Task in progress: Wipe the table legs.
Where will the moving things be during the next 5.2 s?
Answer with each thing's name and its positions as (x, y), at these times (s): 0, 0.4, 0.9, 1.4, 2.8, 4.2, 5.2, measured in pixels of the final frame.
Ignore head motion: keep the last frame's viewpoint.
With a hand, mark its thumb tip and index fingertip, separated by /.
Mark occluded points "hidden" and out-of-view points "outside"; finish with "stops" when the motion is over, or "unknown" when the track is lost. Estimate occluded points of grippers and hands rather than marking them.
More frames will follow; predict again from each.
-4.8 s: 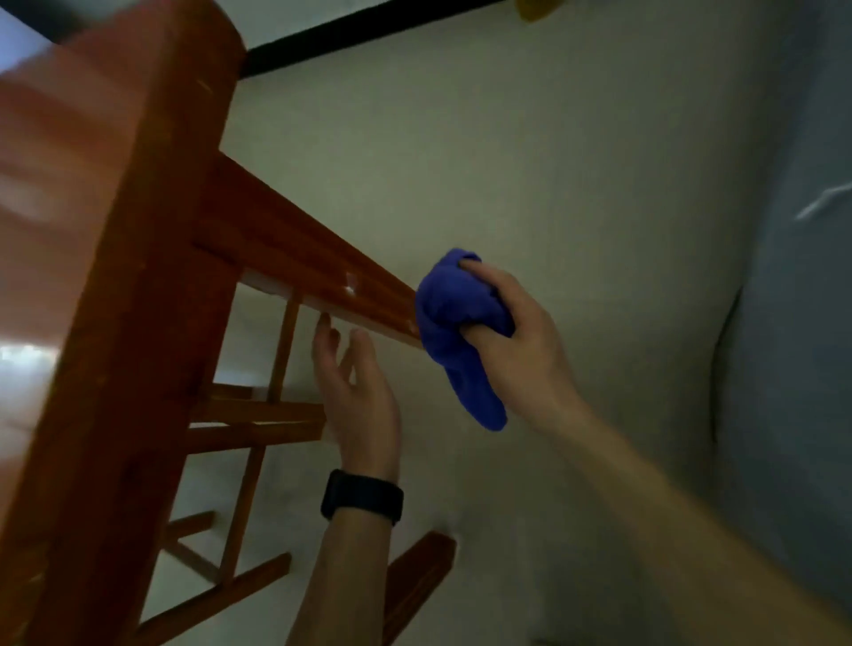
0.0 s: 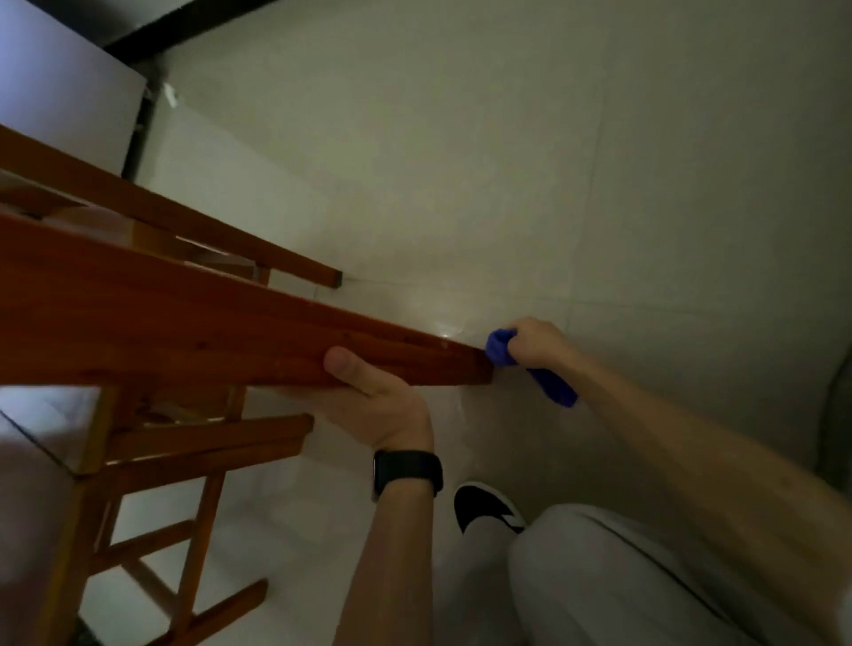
blue cleaning cloth: (519, 357) (483, 398) (481, 431) (416, 522) (334, 438) (405, 387) (421, 320)
left hand: (328, 346)/(276, 359) (342, 359)/(237, 368) (352, 360)/(235, 366) (338, 453)/(385, 432) (348, 438)/(297, 431) (422, 390)/(397, 379) (312, 482)/(331, 442)
right hand: (517, 348)/(503, 347) (484, 397)/(483, 359) (487, 425)/(478, 410) (404, 523)/(367, 507) (320, 328)/(308, 308) (357, 317)/(329, 296) (423, 306)/(432, 273)

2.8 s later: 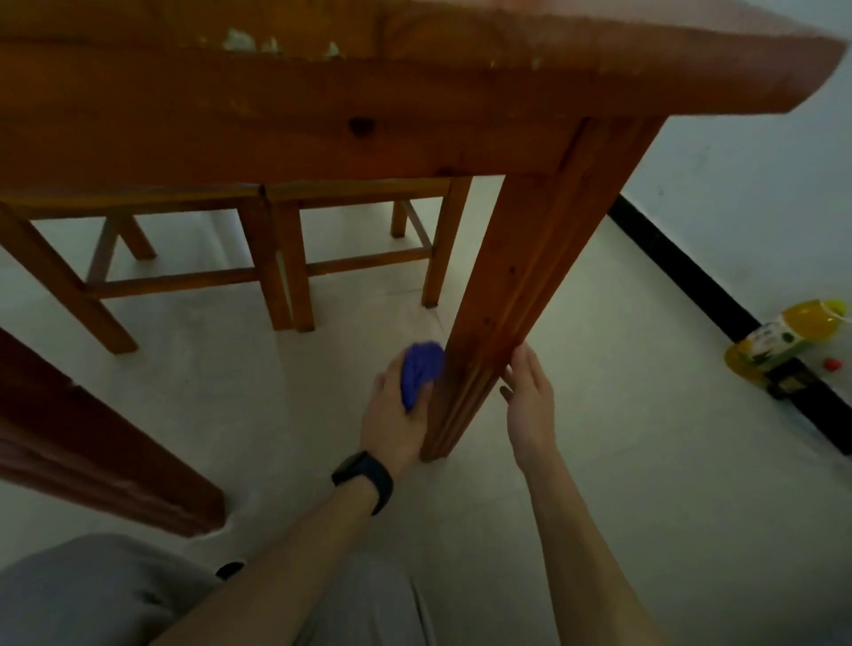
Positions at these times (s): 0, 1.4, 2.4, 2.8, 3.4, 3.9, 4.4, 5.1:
blue cleaning cloth: (421, 370) (426, 398) (533, 395) (468, 459) (407, 453) (377, 528) (198, 426) outside
left hand: (428, 379)/(412, 344) (432, 412)/(426, 389) (389, 368)/(396, 366) (441, 359)/(450, 339) (431, 366)/(447, 364) (352, 464)/(360, 439) (171, 550)/(190, 535) outside
right hand: (522, 343)/(512, 327) (515, 356)/(510, 332) (546, 393)/(569, 391) (472, 461)/(484, 456) (415, 483)/(403, 443) (381, 528)/(384, 515) (214, 428)/(202, 397) outside

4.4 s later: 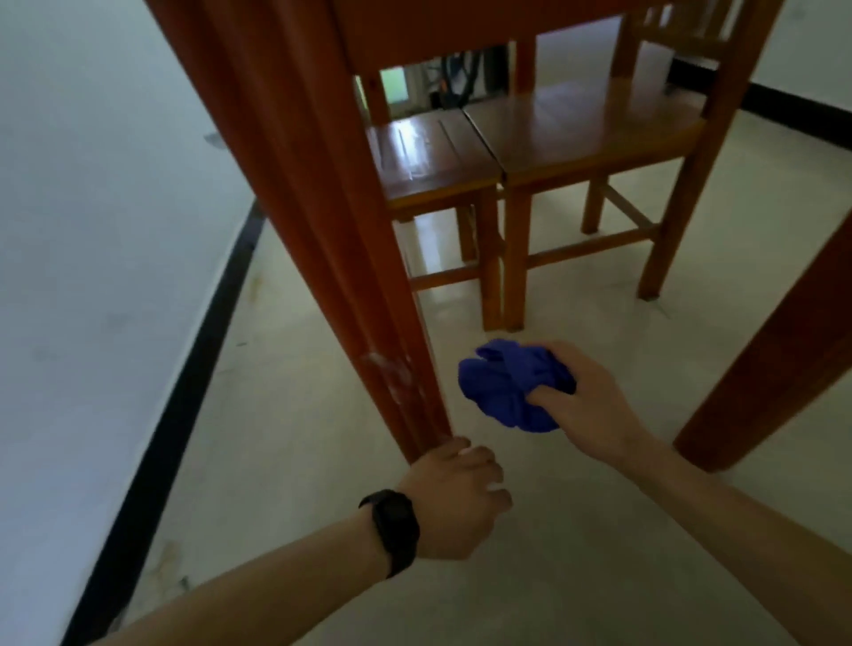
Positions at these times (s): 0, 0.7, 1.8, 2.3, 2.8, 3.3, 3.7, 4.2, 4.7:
blue cleaning cloth: (513, 384) (448, 168) (451, 383) (447, 336) (499, 400) (421, 272) (428, 396) (395, 461) (333, 383)
left hand: (490, 516)/(498, 504) (282, 232)/(298, 207) unknown
right hand: (526, 387)/(517, 353) (425, 184)/(444, 125) (452, 381)/(447, 389) (444, 343)/(444, 326) (495, 415)/(494, 412) (379, 311)/(436, 215) (427, 445)/(401, 373) (418, 510)/(376, 430) (323, 406)/(334, 326)

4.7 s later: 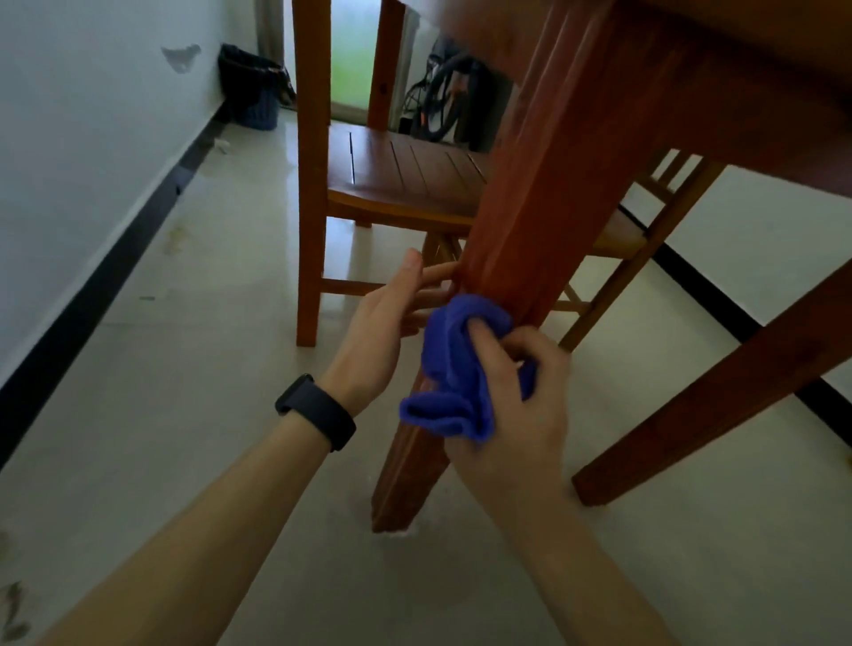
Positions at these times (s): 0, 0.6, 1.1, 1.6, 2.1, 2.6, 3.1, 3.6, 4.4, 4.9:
blue cleaning cloth: (461, 369) (462, 376) (519, 329) (508, 363) (510, 370) (493, 494) (408, 560) (376, 531) (379, 502) (425, 486)
left hand: (416, 255)/(464, 267) (404, 255)/(453, 266) (423, 293)/(453, 273) (413, 286)/(452, 282) (440, 294)/(456, 276) (483, 343)/(447, 277) (463, 356)/(441, 313) (459, 358)/(445, 316) (455, 358)/(439, 315) (453, 392)/(449, 346)
right hand: (436, 388)/(483, 319) (451, 368)/(492, 329) (494, 339)/(548, 271) (488, 392)/(535, 304) (483, 397)/(541, 326) (472, 496)/(506, 483) (402, 573)/(442, 552) (365, 545)/(404, 511) (360, 522)/(405, 488) (393, 496)/(458, 472)

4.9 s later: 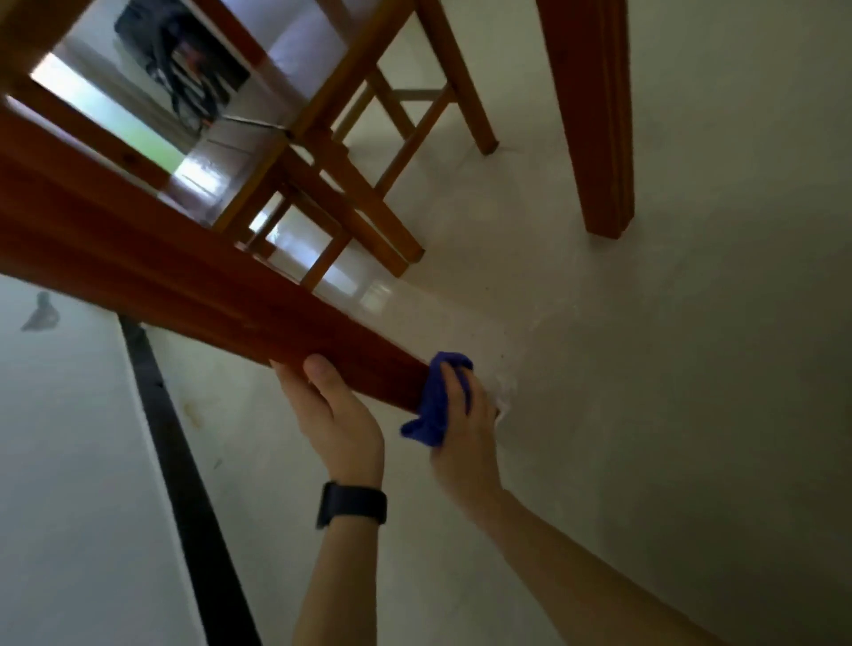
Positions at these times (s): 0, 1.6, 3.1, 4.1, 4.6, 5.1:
blue cleaning cloth: (439, 398) (395, 332) (500, 430) (471, 494) (289, 415) (365, 417)
left hand: (305, 357)/(267, 328) (308, 363)/(292, 337) (301, 365)/(276, 355) (460, 451)/(449, 433) (270, 399)/(244, 388) (362, 407)/(345, 386)
right hand: (428, 428)/(448, 363) (394, 344)/(376, 314) (509, 445)/(497, 441) (470, 506)/(454, 492) (300, 370)/(322, 304) (224, 314)/(216, 251)

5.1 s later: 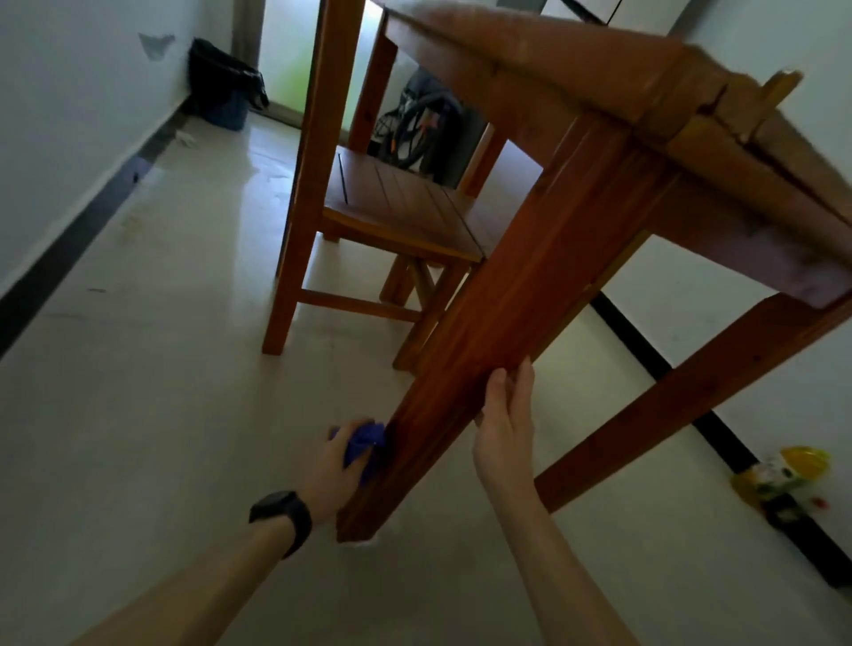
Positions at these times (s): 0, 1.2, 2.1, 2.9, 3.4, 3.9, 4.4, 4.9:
blue cleaning cloth: (365, 448) (394, 412) (382, 424) (317, 500) (337, 541) (397, 362) (359, 408) (356, 502)
left hand: (374, 440)/(376, 415) (408, 422)/(403, 388) (391, 427)/(385, 390) (313, 476)/(310, 481) (334, 503)/(338, 517) (408, 356)/(396, 315) (367, 402)/(364, 378) (374, 470)/(364, 468)
right hand: (502, 363)/(515, 330) (474, 378)/(518, 351) (437, 425)/(472, 400) (434, 429)/(465, 405) (422, 443)/(443, 420) (448, 433)/(446, 411) (510, 390)/(493, 370) (480, 418)/(471, 399)

